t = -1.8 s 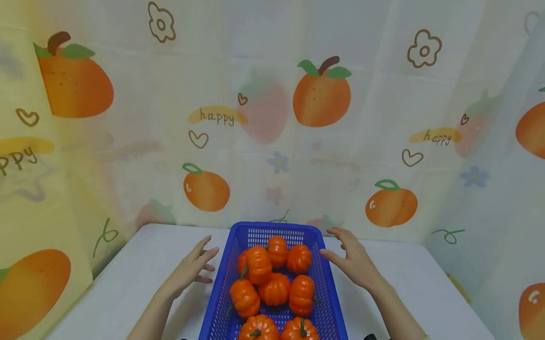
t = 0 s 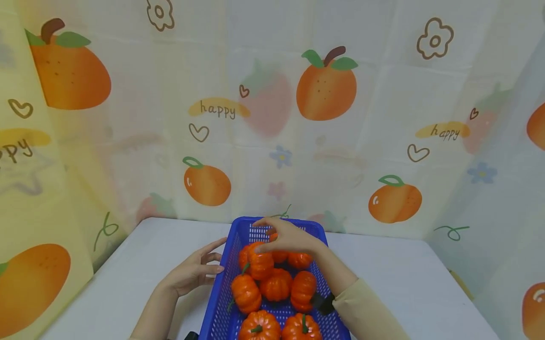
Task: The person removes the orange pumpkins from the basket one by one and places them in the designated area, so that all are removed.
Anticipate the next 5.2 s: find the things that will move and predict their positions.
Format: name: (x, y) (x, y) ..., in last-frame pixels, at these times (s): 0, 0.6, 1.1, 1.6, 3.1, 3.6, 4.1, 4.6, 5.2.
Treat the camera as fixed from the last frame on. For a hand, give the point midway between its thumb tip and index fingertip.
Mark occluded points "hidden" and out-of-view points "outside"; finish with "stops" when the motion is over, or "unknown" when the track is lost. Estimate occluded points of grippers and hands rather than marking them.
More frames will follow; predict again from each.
small orange pumpkin: (260, 262) (259, 261) (262, 254) (276, 240) (352, 232) (348, 242) (345, 245) stops
right hand: (249, 237) (249, 256) (254, 254) (268, 236) (349, 229) (344, 241) (340, 244) (346, 242) (357, 224)

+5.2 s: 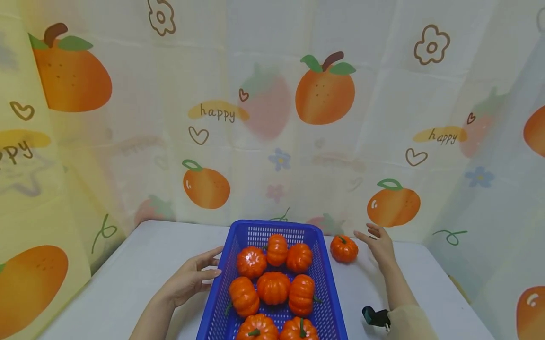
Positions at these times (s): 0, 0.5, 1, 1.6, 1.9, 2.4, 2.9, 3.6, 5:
small orange pumpkin: (301, 295) (301, 295) (301, 295) (301, 295) (302, 293) (301, 294) (300, 295) (290, 282) (320, 226)
right hand: (356, 227) (331, 220) (307, 238) (290, 270) (289, 280) (294, 288) (293, 294) (282, 264) (317, 225)

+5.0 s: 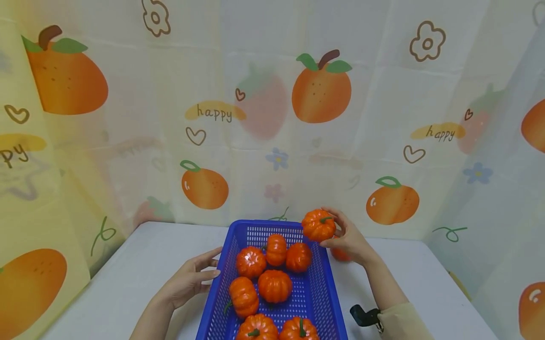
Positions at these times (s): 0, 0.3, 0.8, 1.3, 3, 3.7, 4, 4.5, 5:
small orange pumpkin: (318, 225) (336, 220) (361, 225) (375, 236) (378, 249) stops
right hand: (315, 224) (332, 219) (357, 222) (372, 235) (376, 247) (381, 242) (380, 234) (356, 224) (311, 252)

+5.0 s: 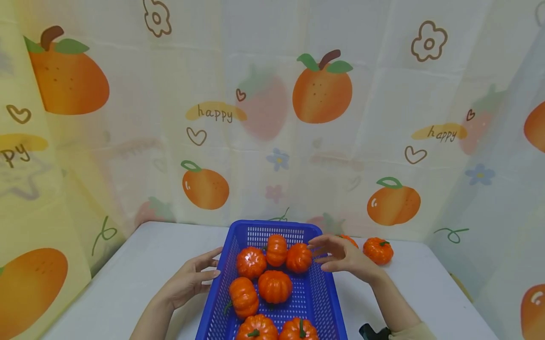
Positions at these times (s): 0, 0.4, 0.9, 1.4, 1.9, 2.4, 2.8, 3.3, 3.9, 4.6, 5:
small orange pumpkin: (299, 331) (299, 331) (299, 331) (298, 331) (300, 331) (293, 326) (286, 308) (290, 273) (315, 234) (361, 220) (396, 224)
right hand: (311, 253) (289, 284) (290, 325) (293, 332) (290, 329) (282, 314) (281, 292) (289, 260) (312, 230) (358, 217) (392, 224)

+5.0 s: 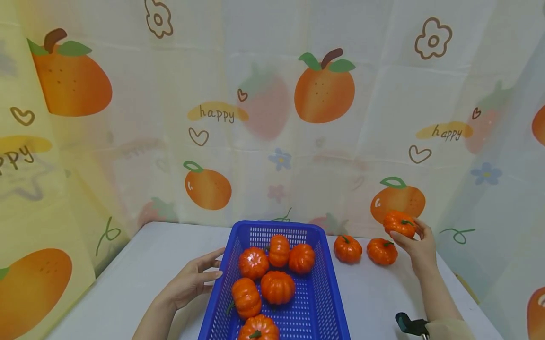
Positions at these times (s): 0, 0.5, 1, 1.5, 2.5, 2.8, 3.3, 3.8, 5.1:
small orange pumpkin: (400, 225) (419, 240) (420, 252) (416, 255) stops
right hand: (396, 224) (417, 235) (416, 247) (412, 250) (424, 243) (419, 232) (380, 216) (324, 228) (268, 280)

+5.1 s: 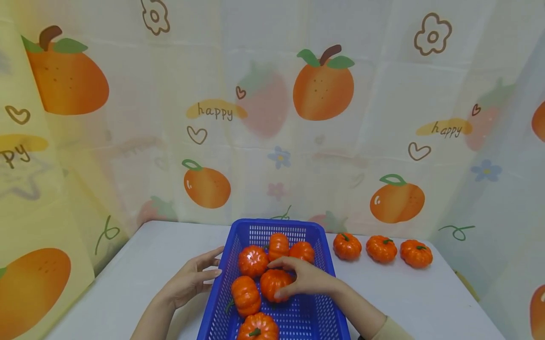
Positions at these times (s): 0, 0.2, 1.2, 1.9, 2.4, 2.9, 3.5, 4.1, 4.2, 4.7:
small orange pumpkin: (276, 285) (276, 293) (282, 289) (288, 264) (308, 248) (327, 247) (350, 249) (355, 266) (354, 269) (356, 279)
right hand: (267, 279) (267, 289) (273, 288) (282, 261) (306, 245) (323, 244) (345, 247) (352, 263) (352, 266) (353, 274)

